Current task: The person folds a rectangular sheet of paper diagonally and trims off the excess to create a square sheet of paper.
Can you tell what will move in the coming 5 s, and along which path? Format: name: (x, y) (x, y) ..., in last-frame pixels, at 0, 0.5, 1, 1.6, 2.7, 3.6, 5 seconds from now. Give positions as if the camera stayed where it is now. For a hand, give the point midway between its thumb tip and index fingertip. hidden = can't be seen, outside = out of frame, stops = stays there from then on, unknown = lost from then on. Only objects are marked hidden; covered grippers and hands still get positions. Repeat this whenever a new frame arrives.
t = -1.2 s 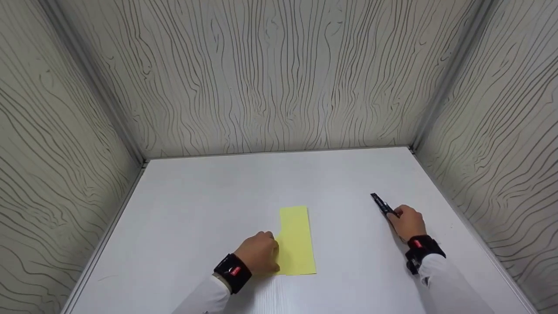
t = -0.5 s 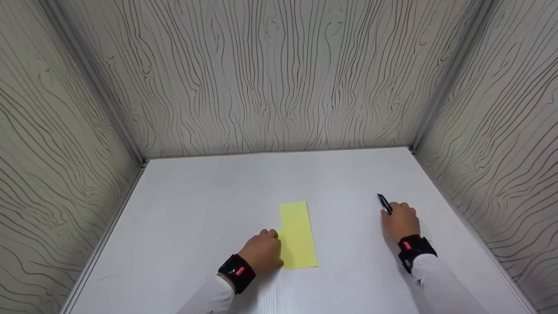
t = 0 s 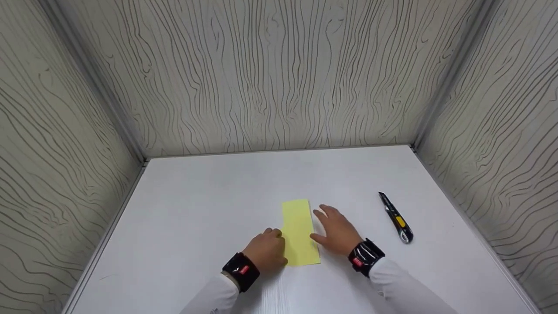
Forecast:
narrow yellow paper strip: (300, 231) (298, 229) (309, 229) (337, 226) (350, 225) stops
square yellow paper sheet with diagonal crease: (285, 245) (291, 240) (291, 240) (291, 240) (297, 237) (295, 233) (295, 222)
left hand: (288, 261) (290, 260) (291, 261) (291, 263) (288, 261) (291, 246) (275, 227)
right hand: (320, 230) (299, 248) (309, 248) (337, 243) (318, 236) (312, 239) (328, 233)

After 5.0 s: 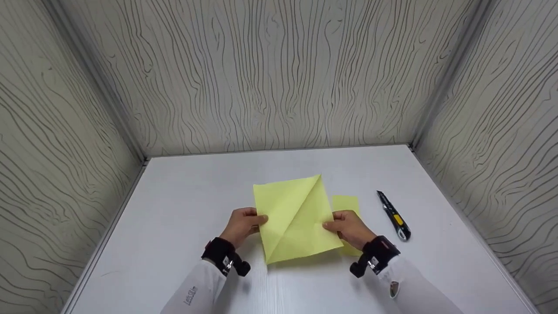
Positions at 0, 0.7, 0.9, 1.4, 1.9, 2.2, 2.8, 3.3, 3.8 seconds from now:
square yellow paper sheet with diagonal crease: (294, 219) (292, 229) (291, 231) stops
left hand: (274, 225) (266, 234) (263, 235) (264, 236) (269, 231) (281, 234) (292, 243) (284, 254) (274, 261)
right hand: (326, 230) (327, 245) (328, 245) (327, 250) (325, 244) (315, 239) (301, 242) (303, 236) (312, 224)

